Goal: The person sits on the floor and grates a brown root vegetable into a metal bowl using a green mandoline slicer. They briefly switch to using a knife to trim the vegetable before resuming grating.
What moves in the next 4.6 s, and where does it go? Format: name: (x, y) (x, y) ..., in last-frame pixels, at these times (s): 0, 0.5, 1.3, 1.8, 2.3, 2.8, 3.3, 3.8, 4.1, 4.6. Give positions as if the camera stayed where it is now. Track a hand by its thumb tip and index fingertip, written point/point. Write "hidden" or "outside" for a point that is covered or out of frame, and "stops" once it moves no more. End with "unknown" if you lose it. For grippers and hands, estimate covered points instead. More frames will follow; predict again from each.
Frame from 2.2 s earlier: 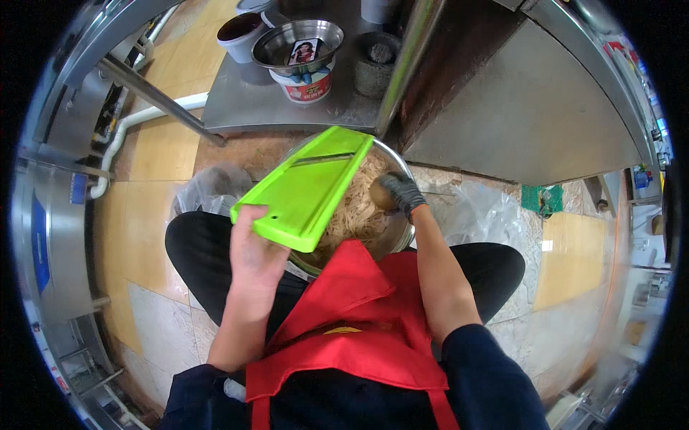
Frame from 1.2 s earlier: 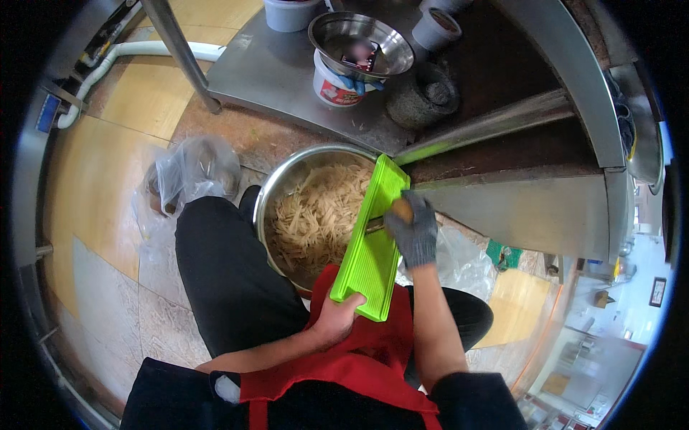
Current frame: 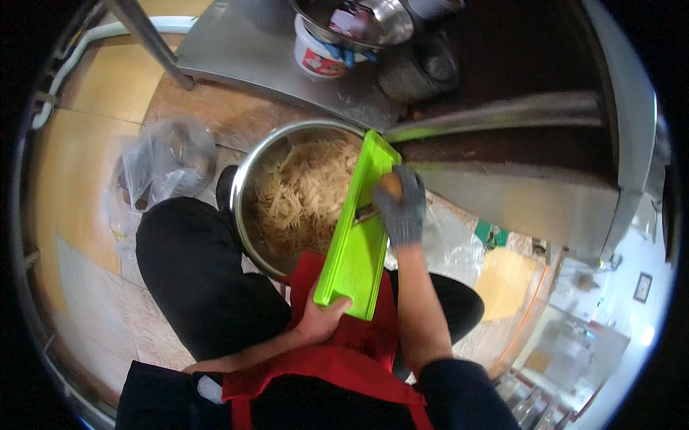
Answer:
green mandoline slicer: (358, 226) (352, 228) (360, 224) (361, 227) (347, 228) (350, 224) (352, 228) (360, 226) (344, 229) (351, 221)
brown potato: (391, 188) (376, 227) (393, 151) (394, 170) (375, 207) (367, 261) (386, 225) (390, 170) (370, 214) (363, 262)
right hand: (376, 195)/(394, 174) (367, 232)/(386, 205) (379, 154)/(399, 139) (379, 172)/(393, 160) (367, 209)/(386, 188) (360, 249)/(380, 224) (376, 221)/(394, 201) (380, 166)/(397, 153) (363, 216)/(381, 194) (357, 256)/(377, 227)

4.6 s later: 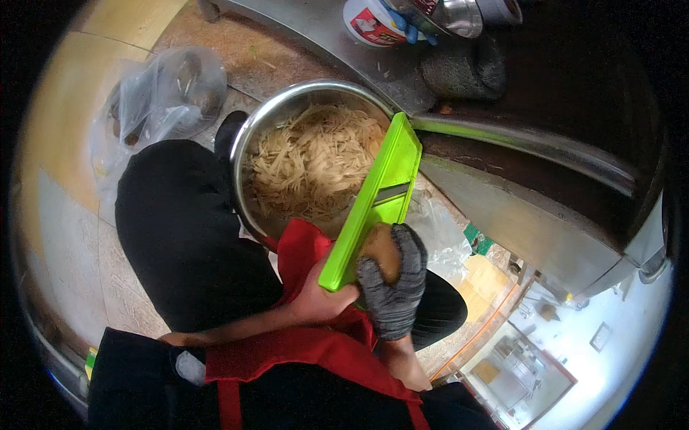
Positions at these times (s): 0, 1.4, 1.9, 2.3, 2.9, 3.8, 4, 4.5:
brown potato: (380, 252) (401, 183) (375, 247) (419, 145) (422, 138) (417, 180) (376, 231) (428, 137)
left hand: (352, 288)/(353, 251) (344, 286)/(348, 250) (348, 287)/(351, 249) (358, 283)/(365, 251) (357, 281)/(364, 252) (351, 280)/(358, 253) (341, 283)/(346, 252) (326, 263)/(333, 241)
right hand: (374, 243)/(405, 220) (388, 182)/(412, 168) (364, 244)/(397, 215) (413, 146)/(432, 136) (415, 136)/(430, 128) (407, 175)/(429, 159) (370, 228)/(401, 203) (417, 133)/(427, 126)

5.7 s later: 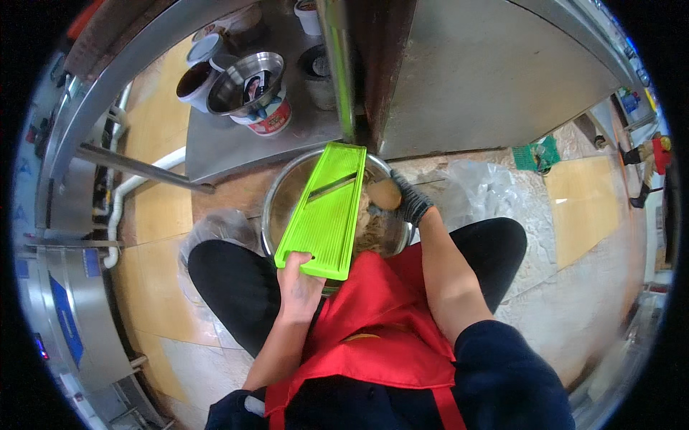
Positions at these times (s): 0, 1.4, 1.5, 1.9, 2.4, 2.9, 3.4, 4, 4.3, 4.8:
green mandoline slicer: (328, 210) (332, 217) (332, 216) (329, 219) (317, 218) (279, 213) (295, 211) (325, 221) (332, 215) (344, 215)
brown potato: (383, 193) (345, 212) (341, 227) (348, 219) (350, 235) (338, 248) (356, 230) (378, 214) (347, 222) (352, 156)
left hand: (307, 253)/(309, 229) (353, 264)/(348, 246) (351, 264)/(345, 247) (348, 269)/(342, 252) (340, 272)/(324, 243) (313, 279)/(296, 253) (315, 273)/(300, 246) (333, 283)/(331, 264) (344, 270)/(341, 257) (352, 279)/(351, 262)
right hand: (391, 175)/(377, 179) (340, 230)/(342, 190) (340, 230)/(339, 198) (342, 203)/(349, 192) (355, 244)/(342, 214) (341, 233)/(338, 224) (364, 213)/(361, 207) (389, 193)/(386, 186) (342, 219)/(357, 198) (340, 145)/(358, 134)

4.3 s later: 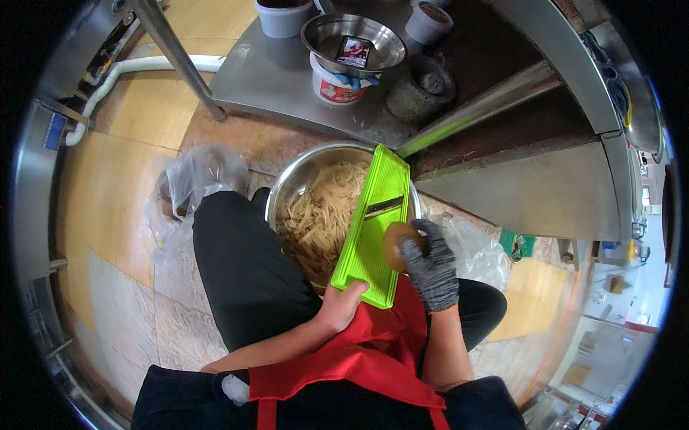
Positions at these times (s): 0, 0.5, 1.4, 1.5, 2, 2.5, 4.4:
brown potato: (401, 245) (400, 173) (386, 244) (387, 220) (386, 251) (400, 233) (378, 250)
left hand: (364, 283)/(364, 269) (364, 294)/(365, 275) (363, 295)/(362, 280) (362, 299)/(362, 285) (364, 295)/(363, 278) (370, 295)/(369, 278) (364, 296)/(363, 276)
right hand: (403, 243)/(415, 226) (398, 158)/(415, 157) (380, 244)/(396, 224) (383, 222)/(401, 202) (380, 250)/(395, 227) (394, 236)/(410, 220) (379, 232)/(394, 214)

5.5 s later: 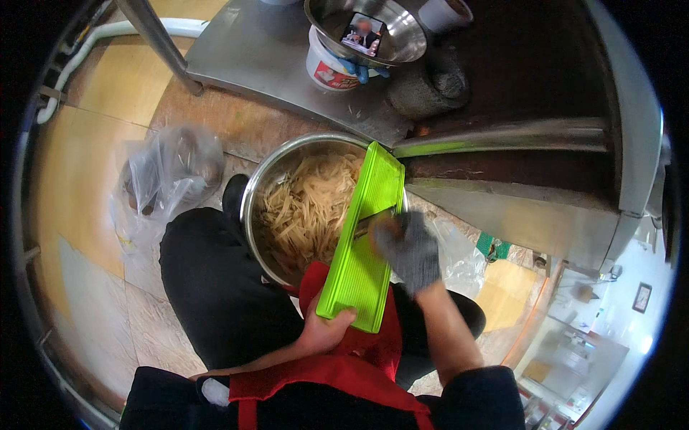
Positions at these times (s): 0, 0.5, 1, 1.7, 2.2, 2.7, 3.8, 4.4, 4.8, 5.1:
brown potato: (382, 231) (389, 178) (389, 175) hidden hidden (359, 271) (392, 191) (390, 179) hidden hidden
right hand: (376, 232)/(396, 219) (384, 167)/(403, 162) (388, 164)/(407, 164) (387, 161)/(408, 154) (383, 179)/(403, 172) (363, 247)/(380, 242) (388, 177)/(403, 169) (385, 162)/(400, 161) (366, 235)/(379, 230) (381, 161)/(396, 154)

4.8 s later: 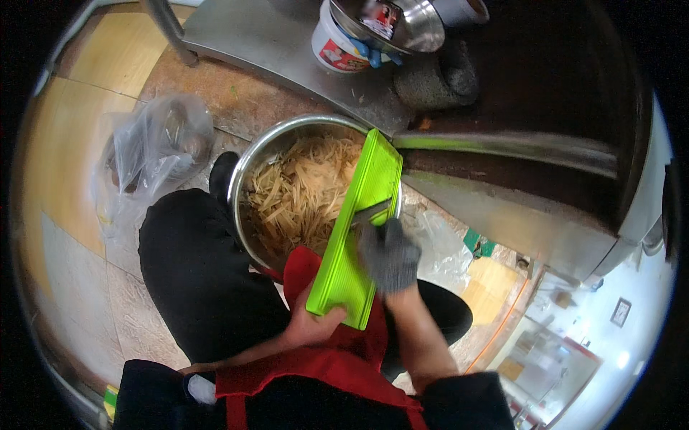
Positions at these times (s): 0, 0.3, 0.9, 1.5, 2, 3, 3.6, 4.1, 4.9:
brown potato: hidden hidden hidden hidden (428, 179) (373, 240) (368, 251) (366, 246) (393, 176)
left hand: (340, 308)/(343, 284) (348, 299)/(352, 279) (346, 301)/(349, 281) (343, 305)/(347, 283) (349, 296)/(352, 281) stops
right hand: (367, 227)/(381, 223) (389, 152)/(403, 147) (388, 151)/(402, 151) (390, 165)/(400, 164) (442, 172)/(425, 164) (381, 247)/(385, 238) (380, 259)/(381, 251) (373, 245)/(385, 245) (397, 155)/(410, 155)

